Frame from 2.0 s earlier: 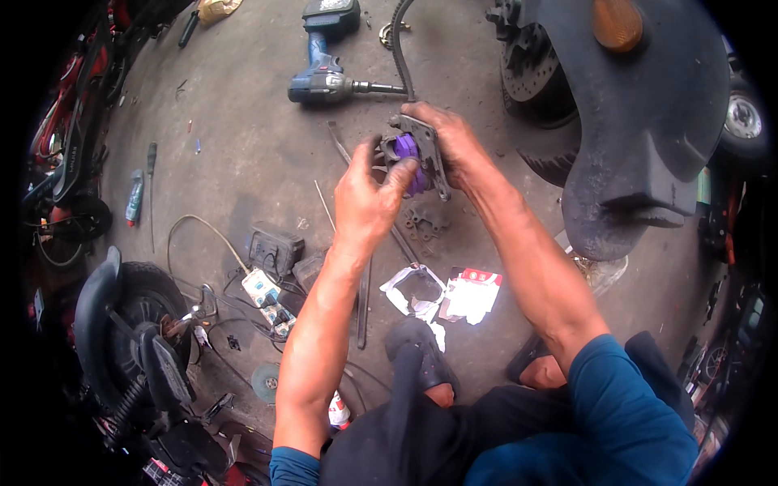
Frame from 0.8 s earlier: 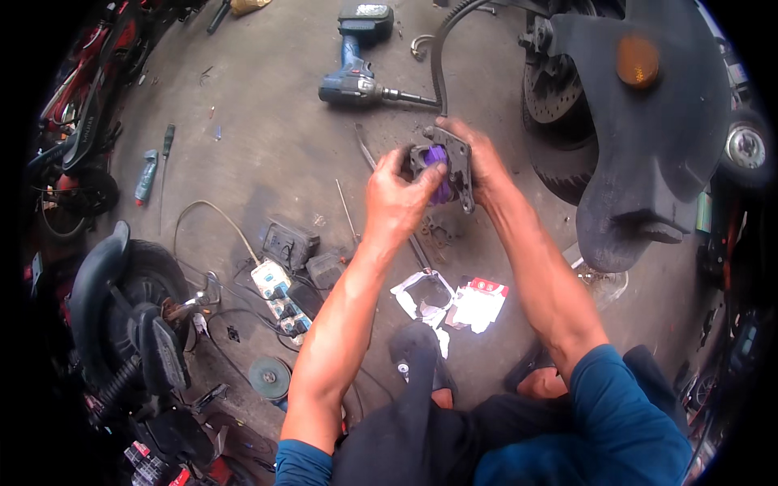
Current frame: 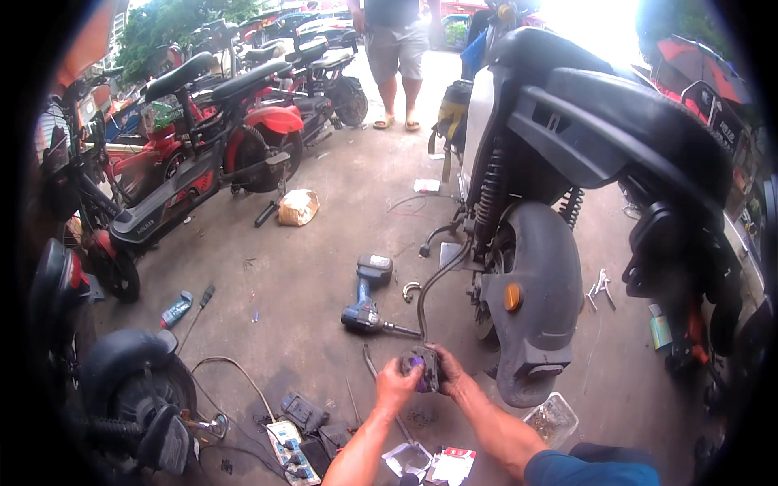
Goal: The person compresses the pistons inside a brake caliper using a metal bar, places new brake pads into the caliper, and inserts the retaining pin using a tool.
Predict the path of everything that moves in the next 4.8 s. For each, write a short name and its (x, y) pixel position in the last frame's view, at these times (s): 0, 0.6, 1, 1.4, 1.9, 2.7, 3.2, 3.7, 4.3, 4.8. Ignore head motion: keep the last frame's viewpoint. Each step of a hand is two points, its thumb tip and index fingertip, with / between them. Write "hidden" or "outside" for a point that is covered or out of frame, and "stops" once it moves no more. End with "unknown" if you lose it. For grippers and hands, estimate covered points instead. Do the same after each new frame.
brake caliper with purple pads: (423, 369) (425, 369) (416, 365) (425, 374) (442, 374) stops
T-handle hex key: (355, 407) (355, 407) (355, 407) (355, 407) (355, 407) (355, 407) (349, 406) (373, 404) (390, 393) (405, 387)
metal retaining pin: hidden hidden hidden (397, 388) (403, 375) (382, 390) (379, 392) (375, 395) (393, 386) hidden
left hand: (422, 366)/(407, 362) (420, 356)/(407, 364) (406, 357)/(405, 359) (390, 382)/(391, 376) (394, 376)/(396, 376) (374, 391)/(375, 387) (358, 427)/(357, 415) (364, 413)/(365, 402) (380, 406)/(385, 396) (397, 393)/(408, 383)
right hand: (427, 344)/(415, 351) (426, 348)/(419, 350) (430, 341)/(426, 347) (431, 349)/(429, 351) (444, 345)/(428, 352) stops

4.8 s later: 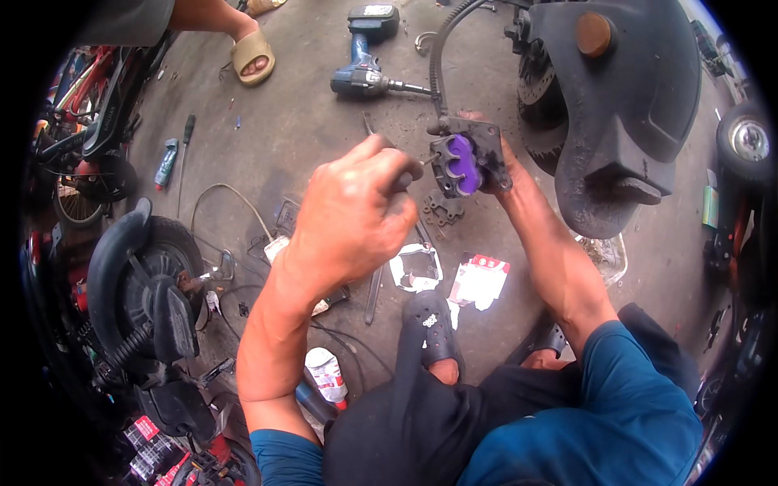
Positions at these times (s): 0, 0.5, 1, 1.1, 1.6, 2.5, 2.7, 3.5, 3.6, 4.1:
T-handle hex key: (401, 176) (403, 169) (399, 165) (412, 166) (395, 165) (333, 197) (389, 226) (415, 175) (414, 175) (411, 165)
metal retaining pin: hidden hidden hidden hidden hidden (365, 184) (393, 199) (429, 151) stops
left hand: (385, 189)/(404, 169) (394, 181)/(410, 163) (388, 173)/(405, 156) (387, 176)/(406, 160) (388, 174)/(403, 152) (346, 203)/(358, 190) (380, 218)/(390, 213) (419, 161)/(419, 149) (419, 161)/(420, 148) (426, 161)/(420, 150)

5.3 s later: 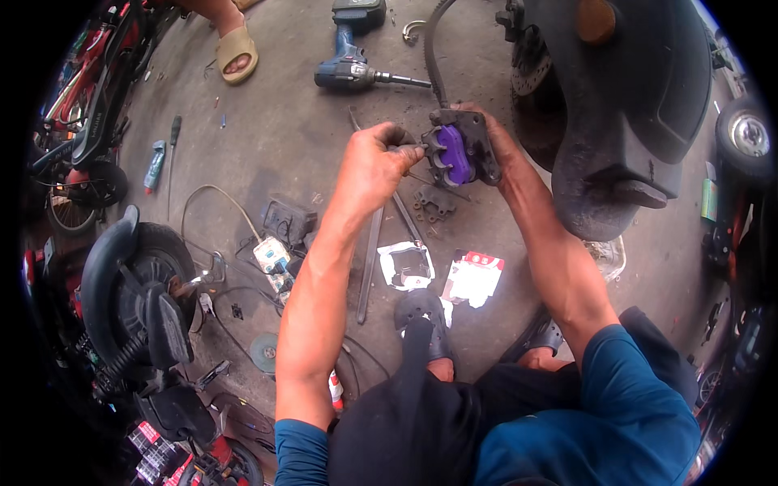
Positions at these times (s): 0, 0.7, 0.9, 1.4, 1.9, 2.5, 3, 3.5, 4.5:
T-handle hex key: (407, 173) (325, 200) (335, 202) (341, 196) (357, 186) (342, 149) (342, 140) (346, 168) (335, 185)
left hand: (418, 153)/(416, 147) (323, 198)/(324, 188) (321, 203)/(319, 195) (331, 196)/(329, 189) (357, 193)/(356, 181) (339, 114)/(325, 130) (308, 121)/(318, 97) (325, 216)/(319, 149) (325, 183)/(335, 189)

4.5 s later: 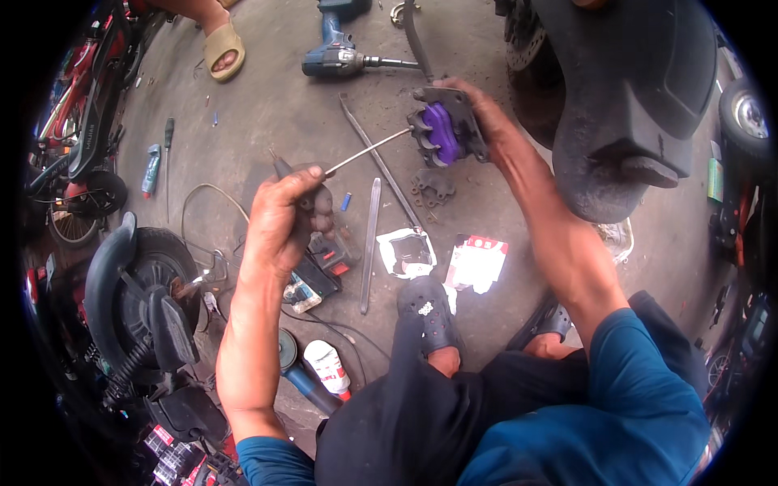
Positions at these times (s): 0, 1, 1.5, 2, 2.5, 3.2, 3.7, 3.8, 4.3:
T-handle hex key: (326, 174) (366, 185) (371, 187) (372, 203) (366, 201) (374, 177) (377, 186) (388, 187) (375, 218)
left hand: (315, 172)/(327, 177) (362, 202)/(360, 184) (358, 213)/(368, 189) (333, 205)/(366, 184) (344, 243)/(319, 221) (356, 224)/(360, 165) (382, 220)/(382, 183) (364, 231)/(386, 190) (348, 215)/(368, 207)
right hand: (443, 81)/(420, 98) (461, 118)/(434, 109) (453, 119)/(432, 116) (456, 121)/(436, 108) (456, 119)/(440, 105) (455, 116)/(437, 101) (453, 120)/(435, 106) (457, 120)/(442, 107) (456, 130)/(436, 111)

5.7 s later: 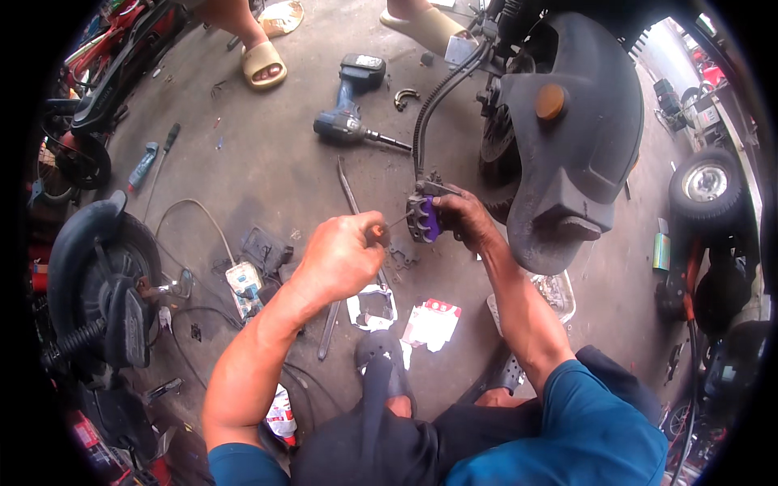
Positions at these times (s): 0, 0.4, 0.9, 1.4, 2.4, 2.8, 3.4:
T-handle hex key: (382, 228) (385, 245) (379, 244) (382, 239) (361, 246) (369, 252) (364, 247)
left hand: (370, 245)/(379, 240) (381, 267)/(382, 256) (384, 265)/(384, 257) (386, 268)/(385, 245) (374, 268)/(366, 243) (353, 290)/(338, 246) (337, 272)/(332, 235)

